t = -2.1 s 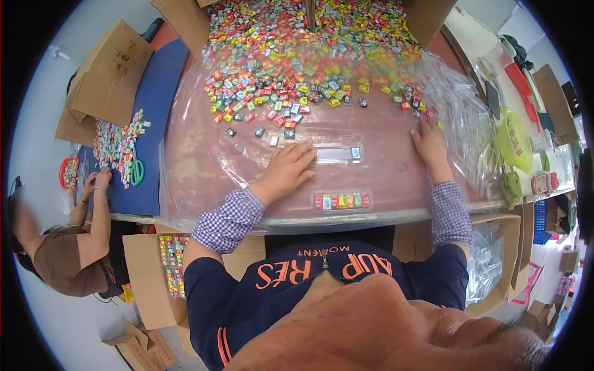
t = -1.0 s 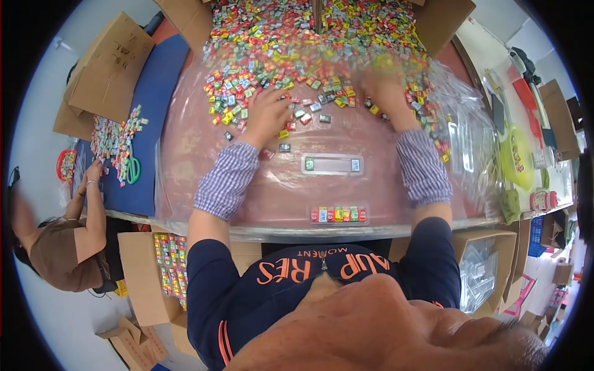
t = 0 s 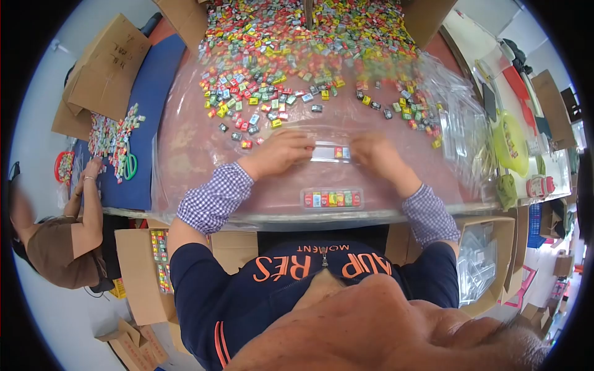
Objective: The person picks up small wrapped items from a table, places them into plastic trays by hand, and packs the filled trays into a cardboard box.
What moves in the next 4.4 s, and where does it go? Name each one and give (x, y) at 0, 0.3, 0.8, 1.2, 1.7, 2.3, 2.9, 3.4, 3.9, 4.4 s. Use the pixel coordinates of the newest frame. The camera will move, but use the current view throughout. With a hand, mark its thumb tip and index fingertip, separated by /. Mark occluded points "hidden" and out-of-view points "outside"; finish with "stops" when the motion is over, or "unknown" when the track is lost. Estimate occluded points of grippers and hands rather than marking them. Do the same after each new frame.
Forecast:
clear plastic tray: (325, 152) (324, 152) (325, 150) (326, 150) (326, 146) (322, 148) (321, 148) (321, 147) (316, 148) (326, 198)
left hand: (304, 158)/(315, 150) (314, 111)/(323, 102) (312, 159)/(327, 150) (313, 163)/(321, 151) (312, 162)/(319, 150) (312, 161)/(316, 150) (312, 161)/(316, 149) (312, 161)/(316, 150) (310, 160)/(314, 141) (311, 211)/(321, 186)
right hand: (355, 147)/(355, 143) (368, 99)/(368, 98) (334, 155)/(330, 148) (338, 163)/(330, 150) (369, 111)/(367, 103) (355, 95)/(356, 93) (344, 94)/(341, 90) (337, 101)/(335, 98) (327, 158)/(319, 145) (350, 200)/(346, 177)

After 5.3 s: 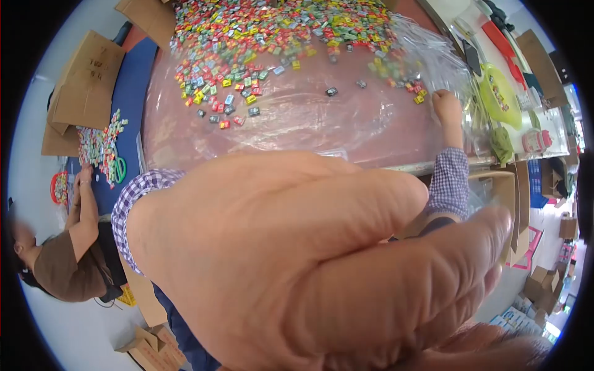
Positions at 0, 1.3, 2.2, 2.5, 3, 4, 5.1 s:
clear plastic tray: hidden (308, 114) (308, 114) (308, 114) (308, 114) (303, 126) (307, 126)
left hand: (398, 265)/(408, 230) (220, 59)/(202, 55) (284, 125)/(288, 106) (286, 121)/(285, 115) (296, 114)/(297, 110) (286, 139)/(293, 132) (303, 127)/(305, 120)
right hand: (435, 95)/(434, 94) (333, 27)/(345, 21) (357, 114)/(353, 102) (329, 108)/(325, 103) (321, 100)/(321, 94) (327, 130)/(317, 122) (325, 122)/(322, 115)

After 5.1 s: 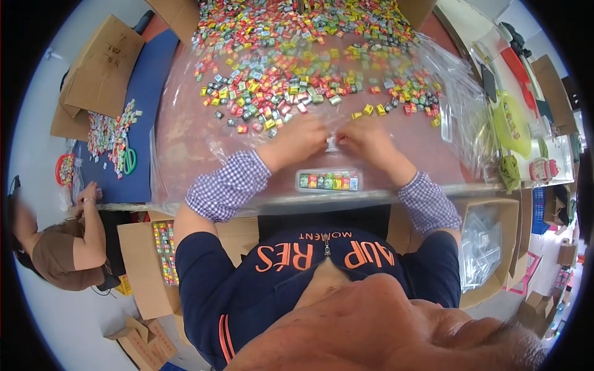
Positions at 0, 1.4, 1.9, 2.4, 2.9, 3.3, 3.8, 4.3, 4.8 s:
clear plastic tray: (329, 184) (329, 184) (329, 184) (329, 184) (329, 184) (329, 184) (329, 184) (323, 178) (325, 172)
clear plastic tray: (329, 143) (331, 136) (329, 131) (322, 134) (326, 136) (325, 134) (322, 135) (318, 175) (308, 184)
left hand: (323, 142)/(325, 135) (314, 143)/(330, 134) (317, 145)/(324, 128) (317, 146)/(322, 129) (317, 145)/(320, 131) (316, 146)/(319, 131) (316, 148)/(320, 128) (314, 188)/(321, 158) (315, 185)/(314, 165)
right hand: (345, 139)/(342, 131) (344, 144)/(338, 137) (353, 117)/(353, 112) (328, 128)/(329, 122) (353, 93)/(354, 90) (341, 112)/(339, 105) (333, 145)/(327, 130) (343, 185)/(328, 161) (337, 175)/(314, 156)

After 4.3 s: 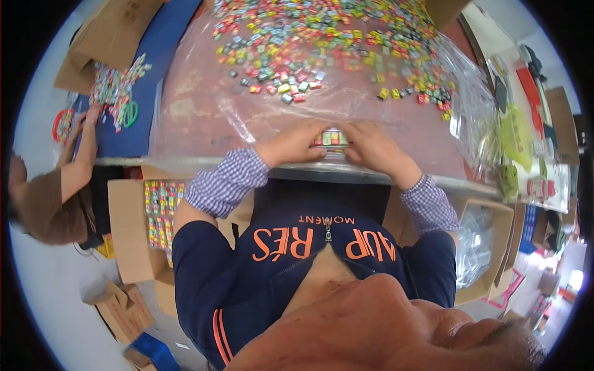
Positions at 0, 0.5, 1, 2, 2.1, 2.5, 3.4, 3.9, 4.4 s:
clear plastic tray: (332, 147) (338, 139) (142, 229) hidden hidden hidden hidden hidden hidden
clear plastic tray: (332, 144) (339, 136) (140, 228) hidden hidden hidden hidden hidden hidden
clear plastic tray: (332, 138) (335, 137) (135, 228) hidden hidden hidden hidden hidden hidden
left hand: (322, 156)/(333, 127) (323, 153)/(325, 134) (153, 237)/(145, 237) (170, 253)/(164, 260) (161, 252)/(155, 260) (140, 211)/(126, 215) (295, 103)/(298, 80) (340, 97)/(345, 88) (305, 96)/(311, 89)
right hand: (351, 157)/(340, 130) (347, 147)/(328, 123) (308, 138)/(298, 124) (279, 149)/(278, 142) (265, 122)/(262, 116) (295, 57)/(299, 37) (442, 76)/(444, 75) (379, 106)/(380, 98) (434, 88)/(431, 73)

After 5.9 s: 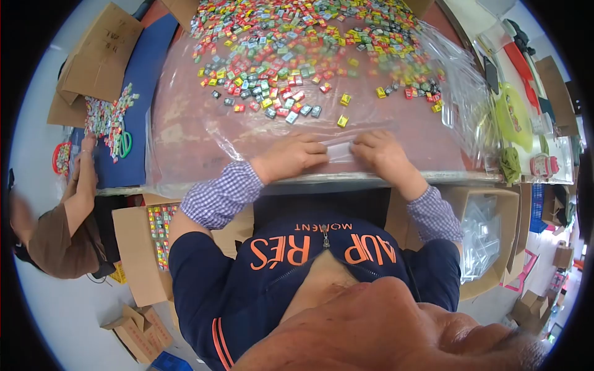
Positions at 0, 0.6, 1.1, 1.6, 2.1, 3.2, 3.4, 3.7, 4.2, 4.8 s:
clear plastic tray: (340, 152) (333, 153) (333, 153) (333, 153) (335, 149) (323, 156) stops
clear plastic tray: hidden hidden hidden hidden hidden (453, 106) (401, 114) (328, 122) (331, 123) (323, 123)
small yellow wrapped item: (343, 121) (343, 121) (343, 121) (343, 121) (343, 121) (323, 157) stops
left hand: (313, 165)/(324, 159) (294, 95)/(294, 93) (318, 146)/(325, 139) (305, 119)/(311, 109) (328, 160)/(334, 149) (296, 157)/(302, 145) (282, 132)/(285, 124) (314, 105)/(319, 97) (324, 127)/(329, 118) (315, 88)/(314, 81)
right hand: (359, 156)/(355, 149) (330, 93)/(331, 89) (351, 143)/(346, 133) (325, 120)/(320, 108) (350, 155)/(344, 148) (443, 114)/(447, 106) (409, 124)/(407, 116) (376, 100)/(374, 94) (351, 121)/(349, 113) (337, 76)/(344, 74)

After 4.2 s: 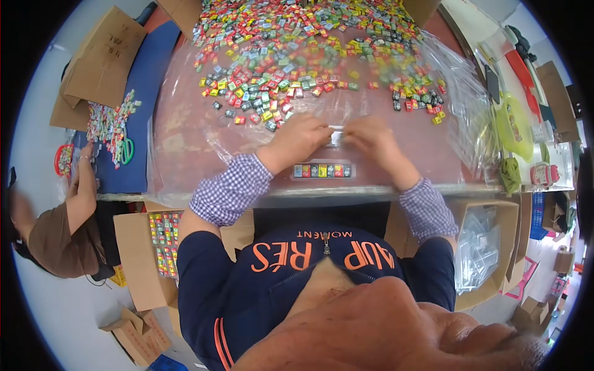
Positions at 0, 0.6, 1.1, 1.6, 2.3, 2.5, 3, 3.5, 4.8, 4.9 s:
clear plastic tray: (332, 136) (324, 137) (327, 141) (325, 141) (328, 143) (336, 135) (331, 135) (322, 171) stops
left hand: (325, 141)/(329, 132) (317, 101)/(315, 94) (310, 144)/(315, 141) (309, 87)/(307, 80) (314, 154)/(322, 142) (321, 150)/(329, 136) (326, 147)/(329, 133) (310, 185)/(312, 170) (278, 144)/(279, 134) (283, 142)/(285, 132)
right hand: (352, 135)/(350, 127) (338, 89)/(346, 86) (341, 145)/(340, 136) (347, 80)/(351, 75) (368, 137)/(362, 131) (395, 111)/(393, 106) (342, 142)/(337, 129) (443, 107)/(448, 101) (429, 106)/(435, 101) (432, 108)/(435, 101)

